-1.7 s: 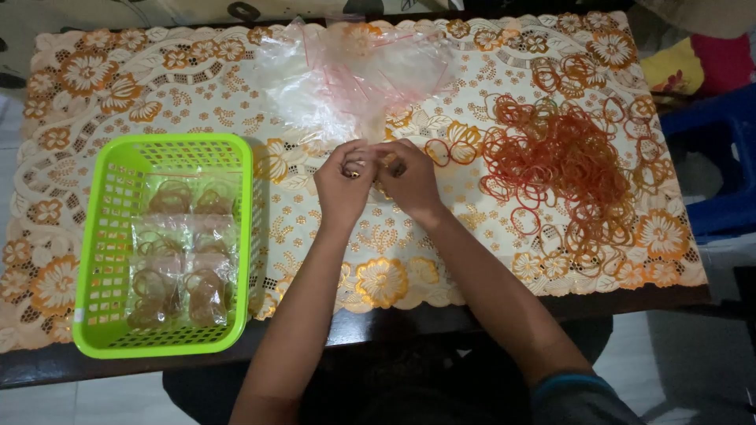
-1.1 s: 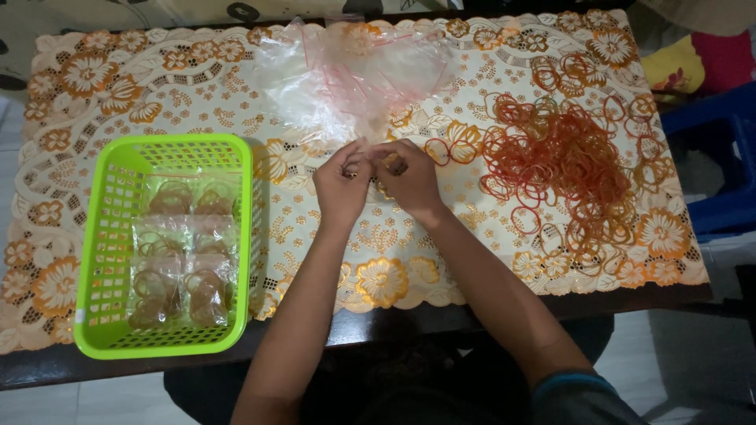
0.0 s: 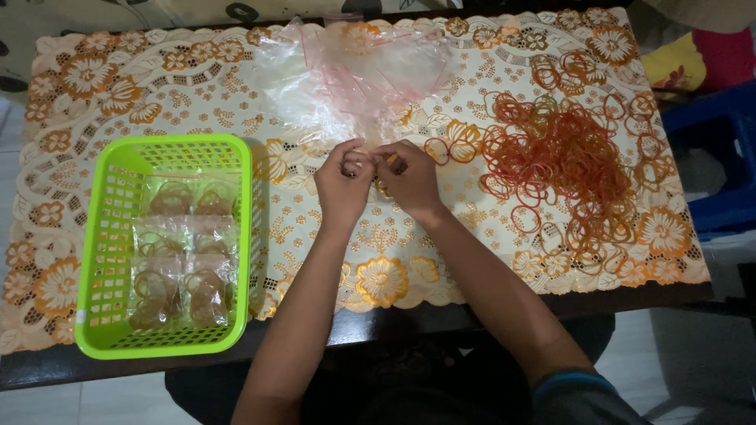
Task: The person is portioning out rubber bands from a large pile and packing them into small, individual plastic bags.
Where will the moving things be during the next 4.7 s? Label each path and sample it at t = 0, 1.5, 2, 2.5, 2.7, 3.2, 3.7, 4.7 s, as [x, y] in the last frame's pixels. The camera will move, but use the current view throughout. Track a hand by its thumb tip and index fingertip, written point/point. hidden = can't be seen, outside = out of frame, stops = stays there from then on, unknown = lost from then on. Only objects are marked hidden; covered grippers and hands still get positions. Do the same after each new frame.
left hand: [366, 162]/[361, 143] [359, 156]/[364, 149] [368, 165]/[366, 164] [369, 166]/[366, 165] [367, 164]/[363, 167] [368, 167]/[366, 166] [376, 168]/[368, 168] [364, 165]/[356, 182]
right hand: [377, 159]/[374, 151] [377, 163]/[377, 156] [396, 156]/[391, 145] [385, 163]/[382, 155] [394, 155]/[391, 148] [391, 161]/[389, 154] [388, 158]/[390, 153] [385, 157]/[398, 162]

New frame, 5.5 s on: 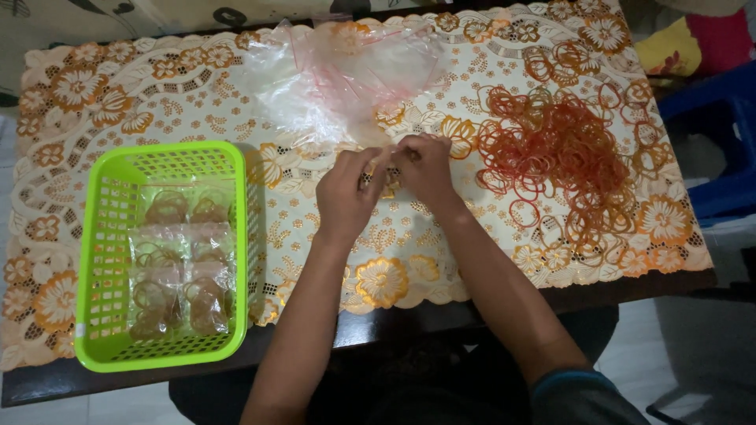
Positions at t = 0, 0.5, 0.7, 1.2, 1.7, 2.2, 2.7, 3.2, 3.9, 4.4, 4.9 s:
small clear plastic bag: [383, 158] [380, 160] [379, 163] [378, 164] [338, 157] [334, 170] [339, 164] [361, 171] [364, 165] [360, 167] [358, 170]
left hand: [384, 163]/[382, 150] [384, 162]/[370, 141] [388, 177]/[381, 145] [386, 179]/[380, 142] [340, 154]/[333, 134] [300, 144]/[331, 128] [309, 149]/[332, 133] [360, 157]/[352, 135] [362, 154]/[373, 144] [343, 147]/[353, 137] [330, 147]/[359, 137]
right hand: [388, 155]/[394, 157] [382, 162]/[389, 179] [385, 165]/[396, 180] [375, 173]/[385, 184] [377, 166]/[362, 143] [365, 187]/[364, 194] [353, 182]/[357, 165] [345, 202]/[357, 187] [357, 195]/[361, 182] [350, 196]/[353, 180] [414, 155]/[416, 136]

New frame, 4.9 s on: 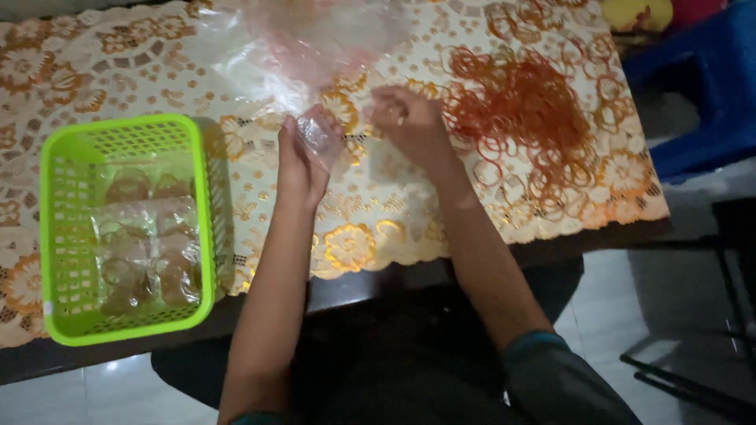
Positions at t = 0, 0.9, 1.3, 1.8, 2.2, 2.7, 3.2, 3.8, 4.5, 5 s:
small clear plastic bag: [319, 139] [451, 163] [454, 160] [454, 163] [447, 169] [376, 153] [433, 140] stops
left hand: [287, 117]/[318, 106] [442, 125]/[482, 142] [443, 125]/[482, 139] [444, 123]/[486, 139] [437, 132]/[481, 140] [355, 117]/[402, 118] [426, 101]/[470, 116] [427, 99]/[463, 117] [421, 102]/[462, 113] [422, 104]/[464, 118]
right hand: [370, 119]/[372, 101] [514, 98]/[509, 92] [512, 107]/[495, 102] [524, 97]/[519, 96] [525, 100]/[526, 94] [456, 126]/[448, 114] [495, 106]/[490, 99] [495, 97]/[493, 93] [481, 114]/[475, 104] [481, 100]/[474, 109]

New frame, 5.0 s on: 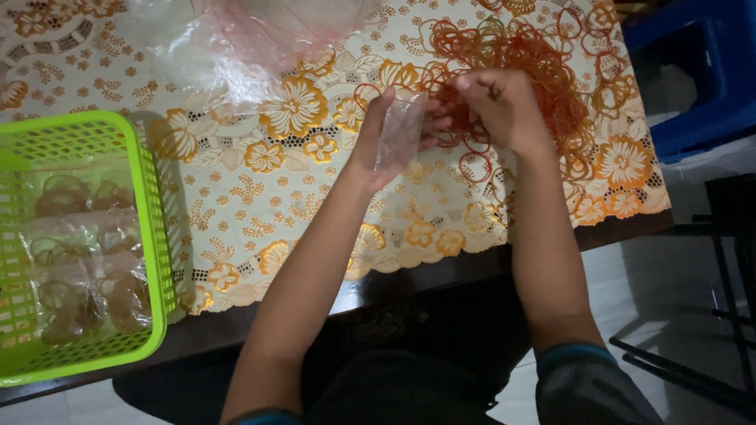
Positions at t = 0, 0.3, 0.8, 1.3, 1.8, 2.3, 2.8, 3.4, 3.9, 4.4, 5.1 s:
small clear plastic bag: [400, 131] [398, 132] [386, 135] [375, 145] [369, 141] [361, 137] [378, 154] [397, 159] [405, 168] [406, 171] [407, 174]
small bunch of red rubber bands: hidden hidden hidden [436, 128] [434, 123] [434, 129] [446, 144] [426, 124] [425, 148] [425, 154] [415, 171]
left hand: [389, 89]/[440, 104] [389, 88]/[438, 104] [373, 90]/[426, 108] [356, 101]/[421, 128] [343, 90]/[410, 117] [333, 88]/[399, 109] [373, 106]/[431, 138] [414, 123]/[430, 143] [432, 146]/[426, 164] [433, 147]/[418, 184] [426, 146]/[415, 180]
right hand: [458, 83]/[450, 94] [457, 105]/[448, 104] [485, 67]/[484, 44] [425, 124]/[421, 112] [437, 107]/[431, 103] [448, 118]/[428, 123] [450, 156]/[440, 160] [425, 140]/[420, 142] [420, 158]/[424, 167] [417, 170]/[405, 175] [416, 187]/[407, 187]

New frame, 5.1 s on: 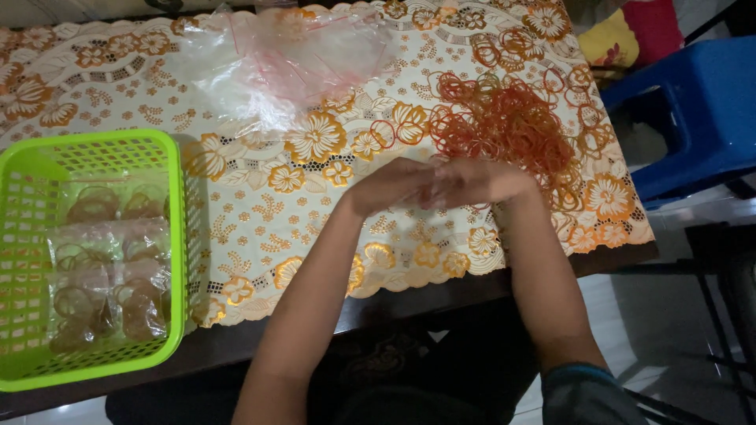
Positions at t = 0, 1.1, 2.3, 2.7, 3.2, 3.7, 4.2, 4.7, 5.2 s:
small clear plastic bag: [425, 191] [429, 141] [435, 125] [439, 125] [417, 166] [392, 148] stops
small bunch of red rubber bands: [432, 189] [424, 148] [431, 137] [432, 134] [414, 173] [391, 159] stops
left hand: [443, 166]/[432, 196] [401, 106]/[443, 138] [420, 139]/[425, 146] [412, 127]/[428, 133] [407, 130]/[444, 150] [376, 114]/[421, 127] stops
right hand: [433, 202]/[423, 204] [455, 127]/[458, 117] [461, 119]/[459, 109] [467, 114]/[462, 105] [434, 156]/[428, 149] [435, 175]/[435, 167] [442, 169]/[437, 163] [439, 166]/[440, 162] [434, 168]/[445, 174]

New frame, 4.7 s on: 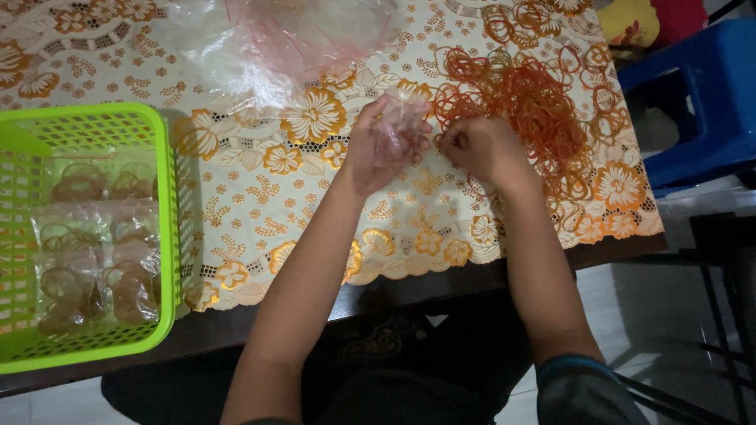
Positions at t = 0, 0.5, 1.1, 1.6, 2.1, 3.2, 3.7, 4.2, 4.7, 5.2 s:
small clear plastic bag: [398, 130] [398, 130] [409, 137] [407, 139] [403, 140] [408, 145] [419, 152] [423, 159] [416, 169] [422, 168]
small bunch of red rubber bands: [395, 142] [395, 142] [403, 146] [401, 150] [397, 151] [402, 156] [412, 163] hidden hidden hidden
small bunch of red rubber bands: [446, 143] [446, 144] [449, 133] [446, 137] [449, 130] [455, 146] [452, 124] [450, 134] [436, 153] [439, 153]
left hand: [385, 96]/[430, 108] [383, 97]/[428, 106] [399, 98]/[444, 112] [399, 102]/[443, 116] [392, 101]/[440, 118] [390, 104]/[447, 125] [428, 121]/[454, 145] [435, 127]/[456, 143] [438, 140]/[446, 160] [430, 140]/[441, 155]
right hand: [445, 151]/[445, 147] [439, 153]/[450, 159] [454, 133]/[451, 140] [450, 123]/[446, 131] [459, 113]/[456, 115] [462, 154]/[459, 155] [453, 138]/[456, 127] [458, 129]/[462, 164] [429, 162]/[425, 172] [443, 154]/[430, 154]

